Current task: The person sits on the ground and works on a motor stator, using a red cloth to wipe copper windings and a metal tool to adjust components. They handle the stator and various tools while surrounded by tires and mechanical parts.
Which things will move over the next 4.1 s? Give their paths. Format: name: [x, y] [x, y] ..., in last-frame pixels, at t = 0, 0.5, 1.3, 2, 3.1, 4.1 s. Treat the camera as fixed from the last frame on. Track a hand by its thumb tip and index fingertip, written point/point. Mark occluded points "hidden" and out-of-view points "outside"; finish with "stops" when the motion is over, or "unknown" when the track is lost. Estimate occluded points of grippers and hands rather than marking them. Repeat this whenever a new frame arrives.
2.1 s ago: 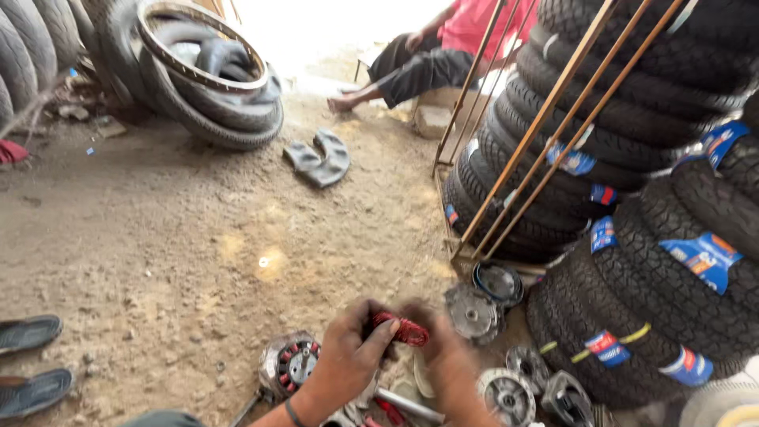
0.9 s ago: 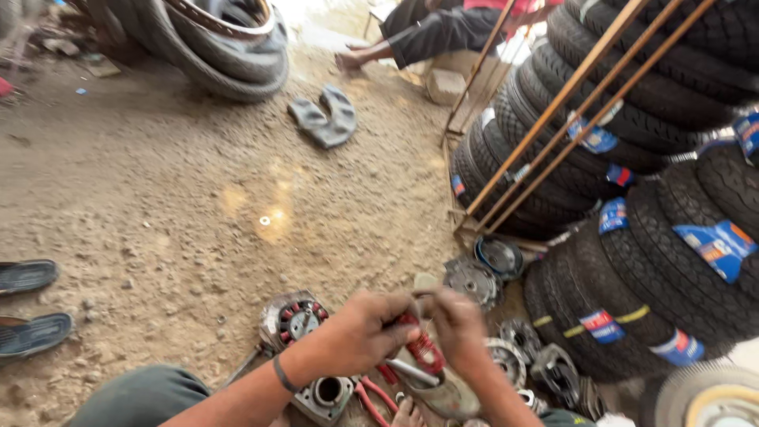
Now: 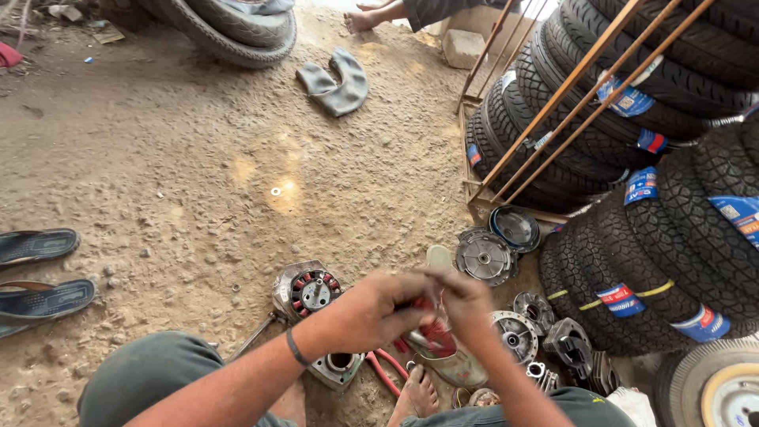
bundle of red copper wire: [432, 326] [422, 282] [433, 341] [404, 254] [414, 291] [431, 286]
left hand: [416, 303]/[418, 299] [418, 283]/[416, 277] [421, 326]/[417, 320] [407, 256]/[400, 251] [398, 275]/[393, 270] [404, 282]/[405, 283]
right hand: [423, 297]/[412, 283] [392, 332]/[387, 316] [446, 285]/[430, 276] [394, 335]/[388, 325] [421, 287]/[425, 274] [392, 316]/[390, 304]

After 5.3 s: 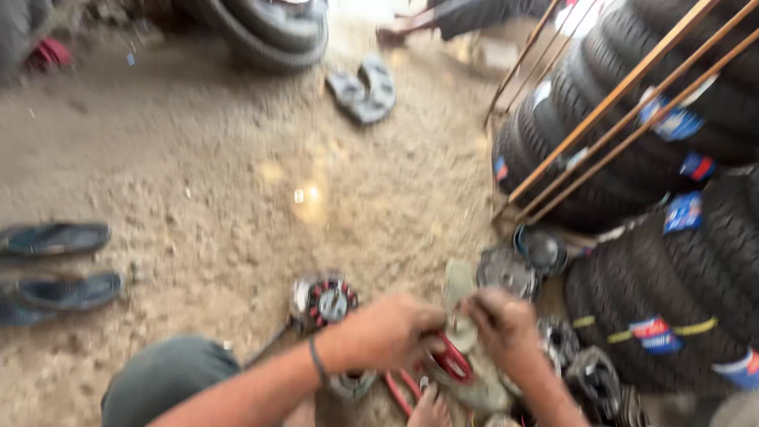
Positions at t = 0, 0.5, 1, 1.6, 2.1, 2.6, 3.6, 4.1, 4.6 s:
bundle of red copper wire: [447, 353] [454, 321] [457, 310] [429, 274] [440, 285] [436, 283] [280, 123] [444, 316] [451, 305]
left hand: [429, 337]/[431, 326] [427, 310]/[424, 307] [433, 309]/[428, 302] [418, 274]/[410, 271] [430, 285]/[432, 275] [421, 281]/[427, 274] [274, 138]/[280, 123] [426, 295]/[441, 290] [438, 321]/[460, 295]
right hand: [462, 312]/[464, 310] [439, 318]/[442, 316] [439, 323]/[434, 316] [405, 344]/[402, 339] [431, 345]/[423, 334] [428, 333]/[425, 324] [425, 314]/[422, 316] [429, 328]/[437, 285] [447, 311]/[447, 295]

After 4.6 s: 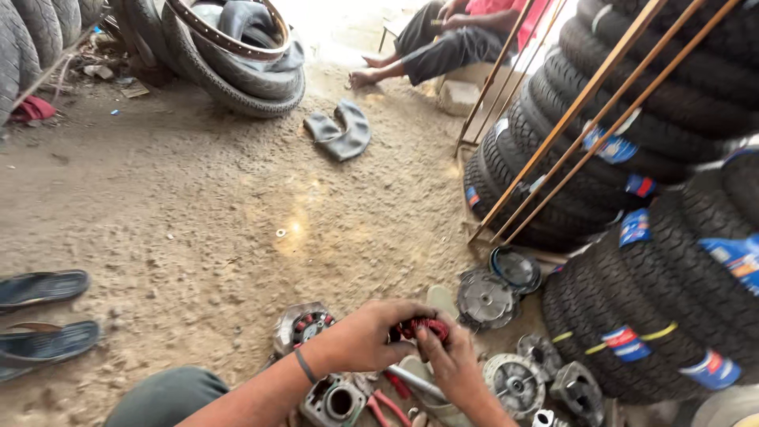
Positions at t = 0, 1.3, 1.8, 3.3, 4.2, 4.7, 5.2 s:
bundle of red copper wire: [423, 329] [383, 362] [381, 284] [351, 329] [389, 329] [402, 362] [403, 361]
left hand: [411, 345]/[430, 317] [374, 355]/[387, 352] [381, 295]/[372, 287] [350, 336]/[352, 331] [390, 345]/[391, 332] [394, 368]/[399, 358] [378, 371]/[382, 360]
right hand: [421, 334]/[421, 320] [416, 349]/[414, 344] [408, 370]/[400, 357] [380, 359]/[379, 354] [400, 357]/[396, 346] [422, 343]/[415, 334] [407, 355]/[407, 350]

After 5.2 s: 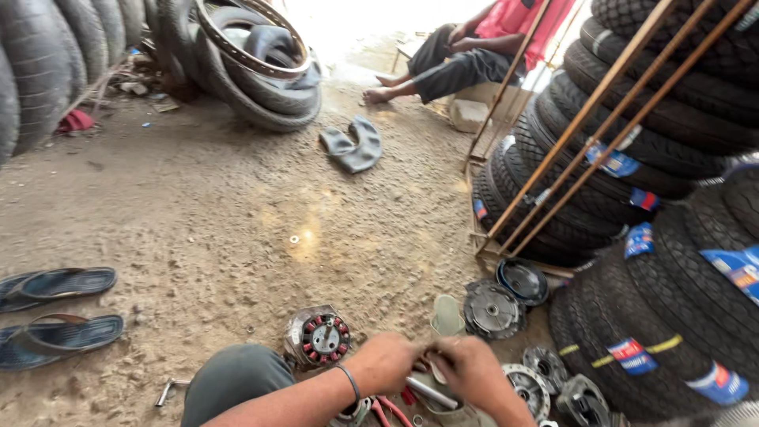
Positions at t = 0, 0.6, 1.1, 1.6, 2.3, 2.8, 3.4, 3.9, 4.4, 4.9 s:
bundle of red copper wire: [429, 359] [444, 373] [441, 338] [414, 319] [368, 262] [415, 250] [418, 277] [421, 299] [420, 340] [410, 356]
left hand: [405, 369]/[409, 358] [431, 375]/[436, 360] [432, 354]/[440, 344] [419, 339]/[429, 323] [388, 277]/[388, 257] [424, 272]/[419, 249] [363, 255]/[353, 241] [433, 310]/[419, 293] [410, 363]/[412, 338] [405, 374]/[408, 352]
right hand: [434, 353]/[434, 349] [450, 351]/[452, 363] [452, 353]/[455, 353] [412, 366]/[417, 372] [425, 342]/[438, 341] [353, 357]/[349, 331] unknown

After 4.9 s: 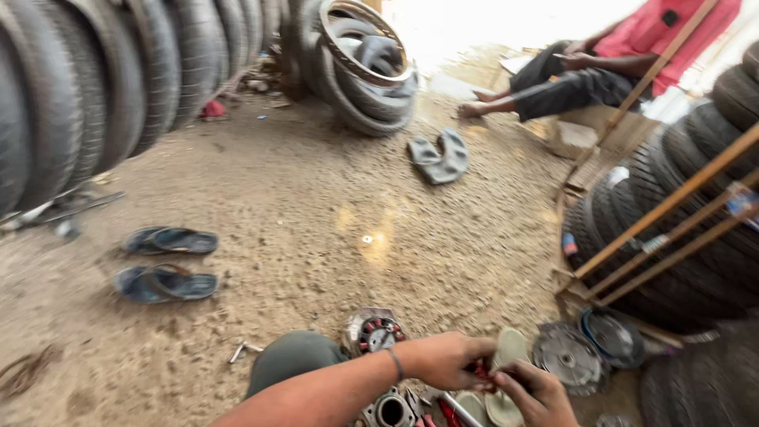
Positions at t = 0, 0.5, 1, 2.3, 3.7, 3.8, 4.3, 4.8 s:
bundle of red copper wire: [482, 370] [489, 369] [464, 366] [470, 350] [489, 361] [475, 337] [500, 349] [464, 315]
left hand: [477, 386]/[483, 364] [490, 366]/[491, 360] [461, 376]/[466, 361] [468, 346]/[469, 336] [485, 344]/[480, 346] [472, 331]/[468, 331] [488, 339]/[480, 335] [470, 315]/[461, 312]
right hand: [492, 376]/[489, 374] [489, 365]/[480, 365] [478, 380]/[486, 377] [466, 389]/[462, 390] [470, 366]/[462, 373] [451, 381]/[448, 384] [467, 384]/[469, 373] [479, 385]/[471, 372]

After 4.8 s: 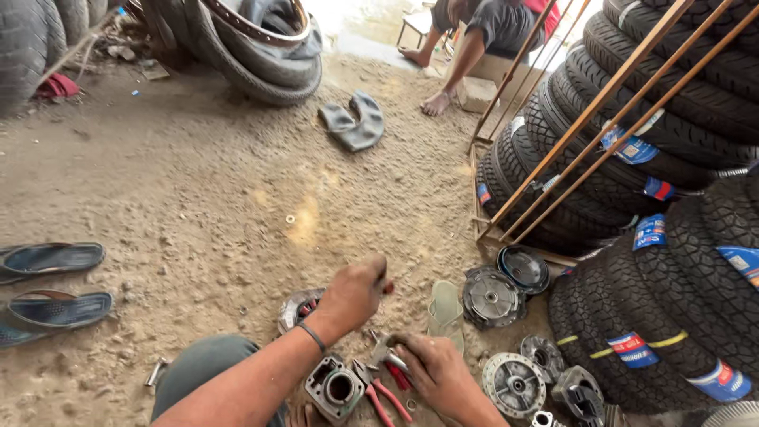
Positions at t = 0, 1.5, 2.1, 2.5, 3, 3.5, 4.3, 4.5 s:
bundle of red copper wire: [387, 286] [404, 311] [376, 280] [312, 231] [324, 224] [351, 241] [349, 232] [405, 285]
left hand: [393, 284]/[384, 283] [419, 323]/[412, 310] [399, 296]/[389, 299] [336, 220]/[327, 254] [308, 207]/[338, 220] [355, 225]/[361, 233] [365, 234]/[360, 231] [413, 293]/[408, 282]
right hand: [409, 349]/[402, 338] [401, 335]/[403, 331] [422, 320]/[412, 321] [425, 327]/[415, 326] [473, 306]/[481, 318] [523, 291]/[539, 307] [547, 309]/[558, 297] [458, 319]/[463, 282]

